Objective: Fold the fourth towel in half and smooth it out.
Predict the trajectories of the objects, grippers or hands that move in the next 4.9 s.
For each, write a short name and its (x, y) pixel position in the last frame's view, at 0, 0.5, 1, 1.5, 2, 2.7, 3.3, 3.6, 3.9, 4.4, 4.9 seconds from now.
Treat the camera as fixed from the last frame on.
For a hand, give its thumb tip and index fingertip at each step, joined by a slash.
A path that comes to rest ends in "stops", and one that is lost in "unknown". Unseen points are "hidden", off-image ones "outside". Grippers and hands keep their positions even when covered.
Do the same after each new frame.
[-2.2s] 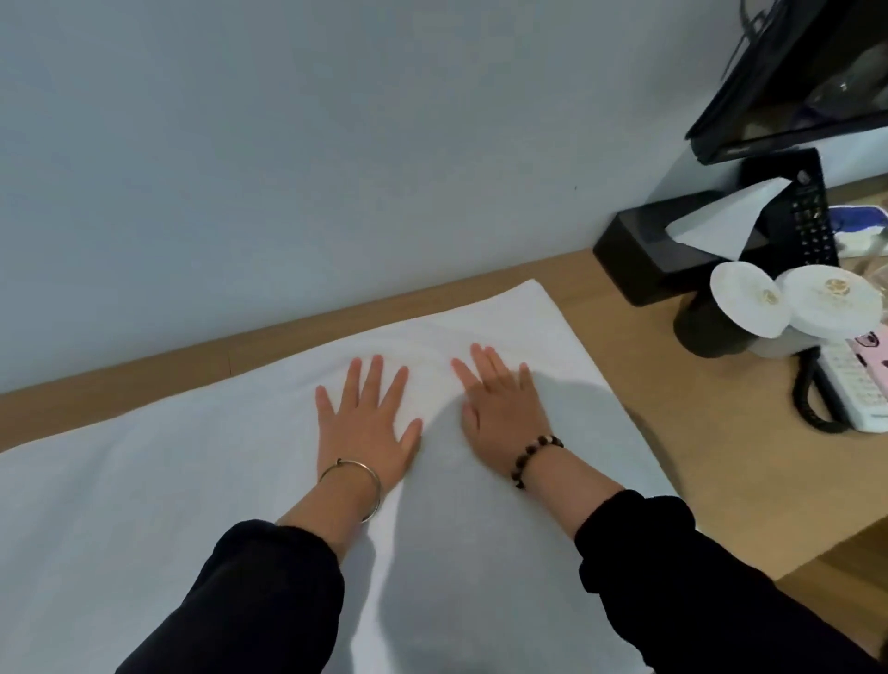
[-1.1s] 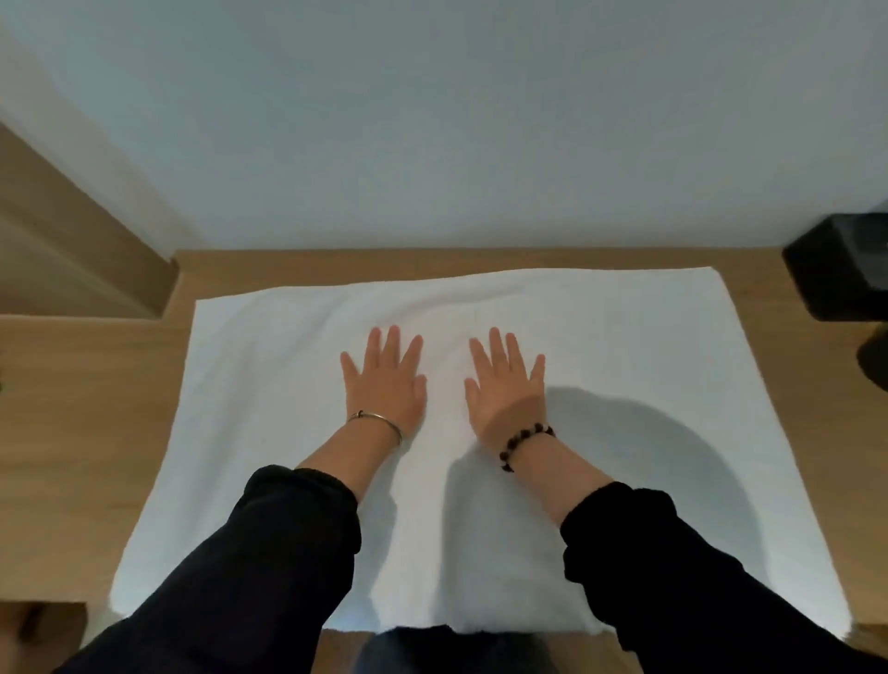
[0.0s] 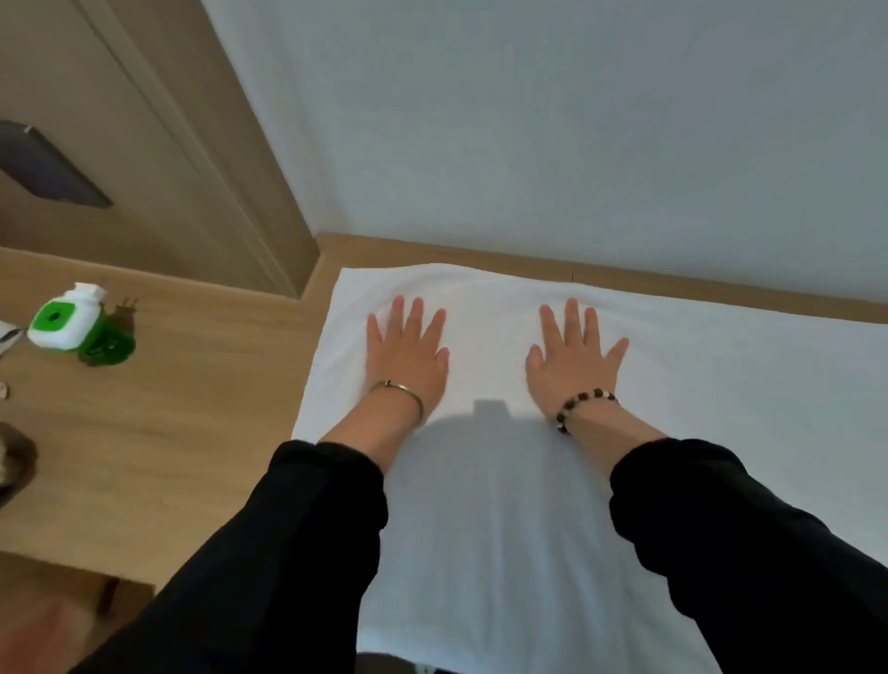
white towel: (610, 459) (613, 490) (570, 467) (516, 528) (562, 534) (546, 513) (516, 483) (520, 481) (491, 490) (481, 481) (460, 488)
left hand: (441, 344)/(438, 304) (314, 461)/(274, 470) (299, 555)/(256, 556) (271, 539)/(229, 562) (332, 631)/(317, 669) (255, 604)/(254, 614) (289, 522)/(271, 570) (330, 551)/(321, 566) (220, 551)/(230, 555) (233, 501)/(238, 524) (241, 487)/(240, 521)
right hand: (540, 347)/(552, 306) (439, 423)/(442, 372) (442, 421)/(433, 363) (293, 461)/(287, 462) (346, 413)/(328, 422) (357, 397)/(341, 402) (337, 379)/(328, 397) (363, 368)/(369, 369) (310, 309)/(336, 301) (330, 287)/(353, 300) (303, 293)/(309, 273)

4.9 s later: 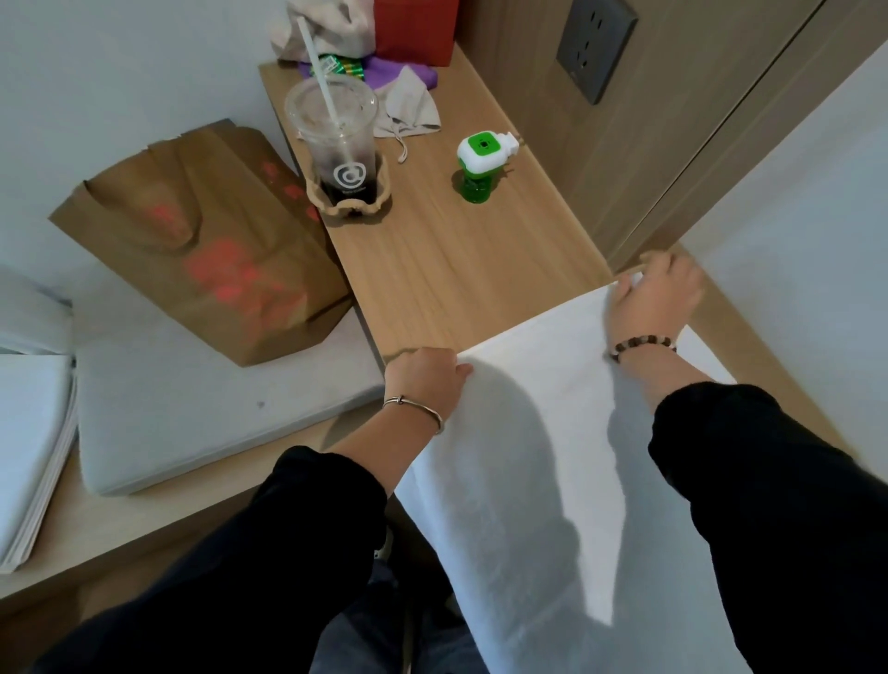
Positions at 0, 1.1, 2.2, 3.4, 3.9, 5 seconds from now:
white towel: (597, 528) (589, 525) (586, 526) (716, 606) (731, 654) (731, 654)
left hand: (464, 354)/(442, 372) (372, 412)/(373, 426) (387, 379)/(389, 385) (756, 478)/(790, 445) outside outside
right hand: (630, 277)/(648, 267) (507, 347)/(529, 313) (512, 346)/(531, 314) (856, 574)/outside outside outside

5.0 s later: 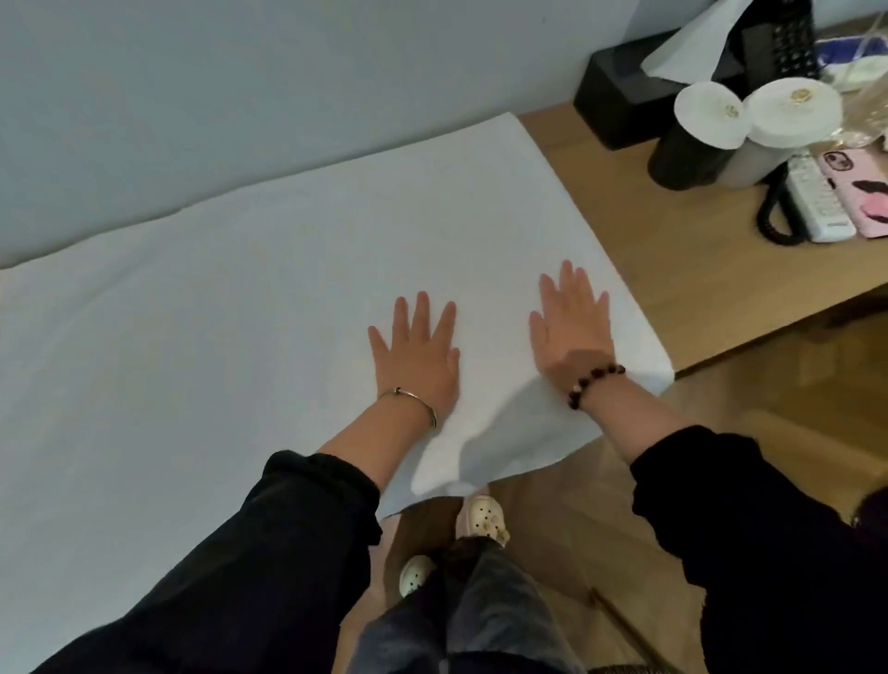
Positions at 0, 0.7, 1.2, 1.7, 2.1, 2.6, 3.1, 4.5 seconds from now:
white towel: (277, 354) (277, 354) (359, 333) (372, 323) (405, 321) (427, 314) (435, 311) (423, 303)
left hand: (449, 345)/(442, 300) (507, 380)/(503, 333) (589, 411)/(630, 356) (586, 408)/(633, 357) (606, 466)/(660, 469) (599, 474)/(615, 477) (611, 468)/(616, 460) (589, 453)/(600, 449)
right hand: (534, 315)/(545, 276) (673, 396)/(682, 373) (578, 445)/(597, 419) (595, 474)/(596, 487) (599, 505)/(600, 499) (604, 516)/(601, 513) (632, 525)/(628, 533) (645, 543)/(637, 541)

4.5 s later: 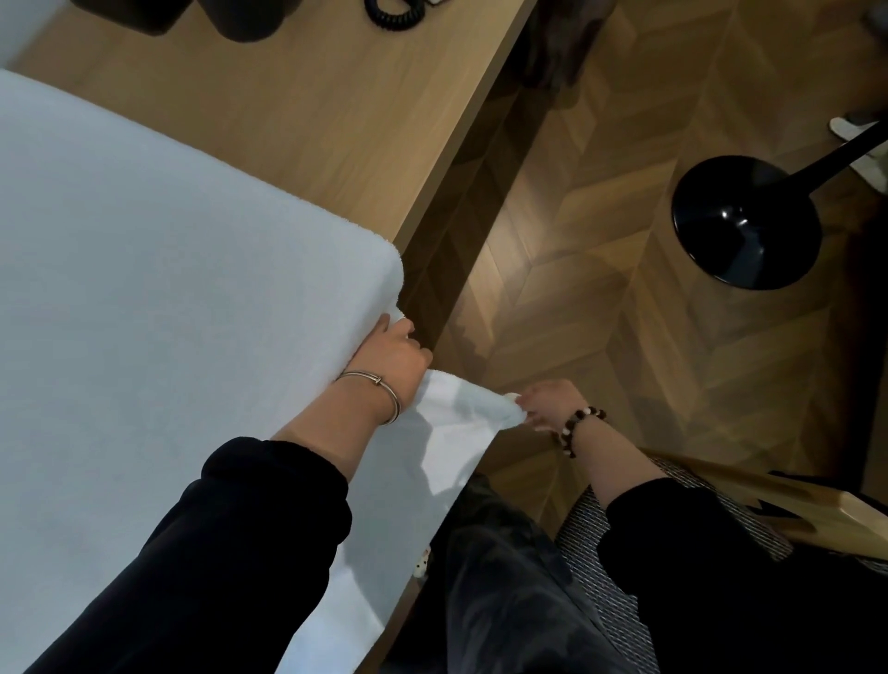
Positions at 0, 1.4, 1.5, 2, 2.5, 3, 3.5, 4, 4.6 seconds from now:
white towel: (139, 361) (37, 494) (37, 494) (37, 494) (37, 494) (37, 494) (37, 494) outside (15, 627)
left hand: (407, 374)/(419, 358) (212, 340)/(186, 285) (197, 353)/(170, 297) outside outside outside outside outside outside
right hand: (518, 399)/(516, 400) (297, 248)/(295, 185) (239, 309)/(221, 247) (39, 563)/outside outside outside outside outside outside

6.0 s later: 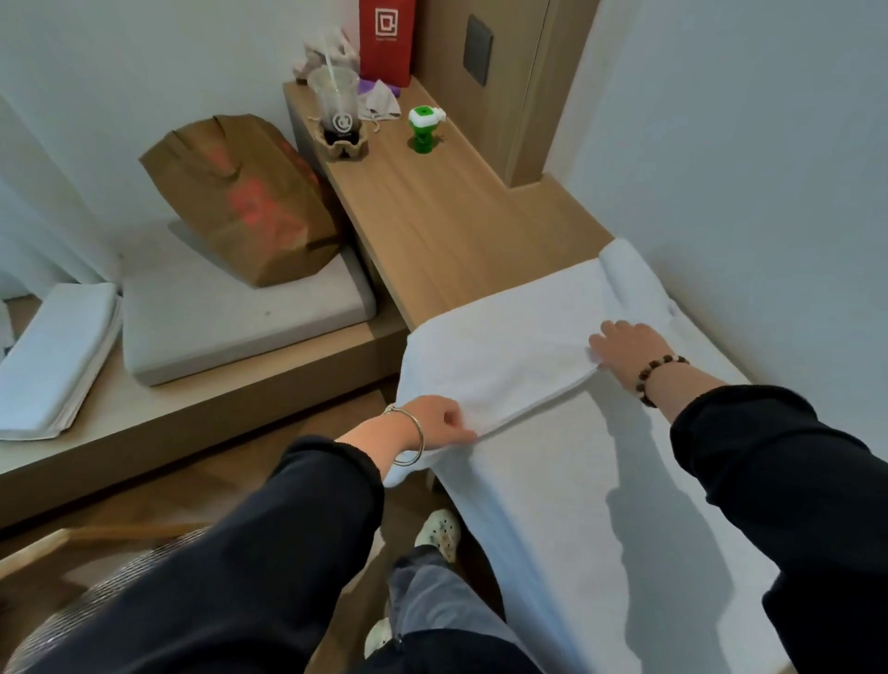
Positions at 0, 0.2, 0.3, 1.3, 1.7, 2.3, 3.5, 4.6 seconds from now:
white towel: (604, 479) (591, 467) (585, 459) (537, 402) (533, 401) (550, 402) (577, 409) (585, 392)
left hand: (467, 431)/(449, 433) (432, 373)/(436, 382) (421, 359)/(414, 345) (494, 238)/(487, 230) (616, 272)/(615, 259) (704, 409)/(729, 387) (642, 330)/(666, 317) (533, 168)/(535, 161)
right hand: (611, 355)/(596, 340) (600, 375)/(602, 363) (588, 360)/(592, 357) (592, 285)/(602, 283) (696, 369)/(702, 369) (828, 436)/(849, 426) (726, 369)/(753, 356) (592, 293)/(600, 284)

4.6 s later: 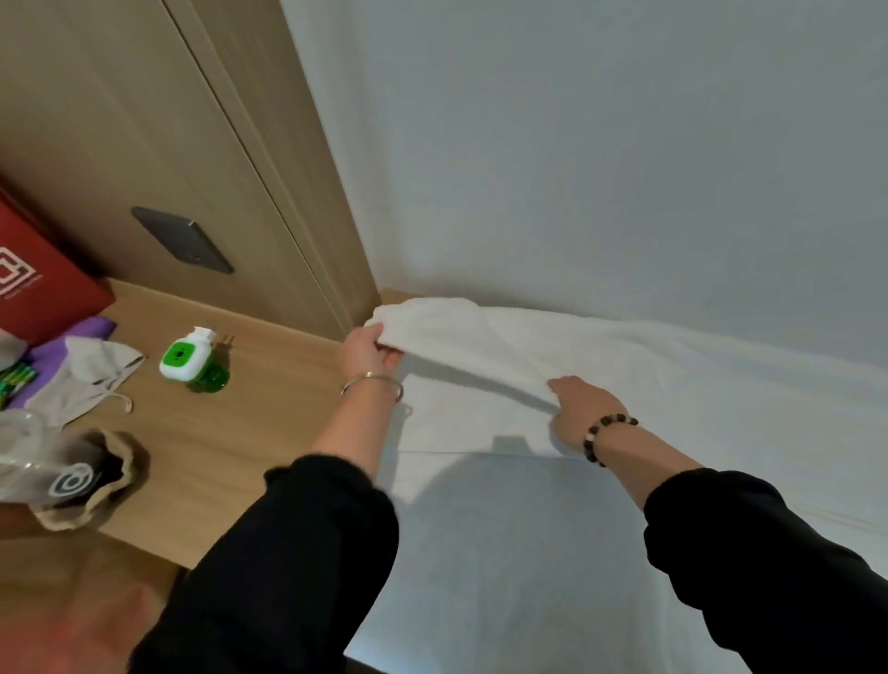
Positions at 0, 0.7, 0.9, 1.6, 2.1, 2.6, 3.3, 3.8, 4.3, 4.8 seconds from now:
white towel: (624, 493) (597, 497) (584, 465) (581, 484) (610, 505) (651, 546) (665, 568) (660, 516) (624, 506) (627, 512)
left hand: (387, 330)/(385, 326) (387, 349)/(385, 342) (399, 300)/(395, 329) (455, 371)/(453, 338) (515, 430)/(538, 394) (462, 436)/(498, 426) (527, 546)/(575, 495) (549, 493)/(569, 457) (418, 415)/(421, 429) (429, 400)/(439, 402)
right hand: (562, 411)/(550, 383) (496, 420)/(496, 390) (502, 319)/(498, 310) (553, 338)/(547, 322) (686, 480)/(688, 427) (847, 482)/(809, 462) (789, 616)/(749, 527) (758, 536)/(747, 461) (549, 487)/(541, 435) (550, 487)/(542, 440)

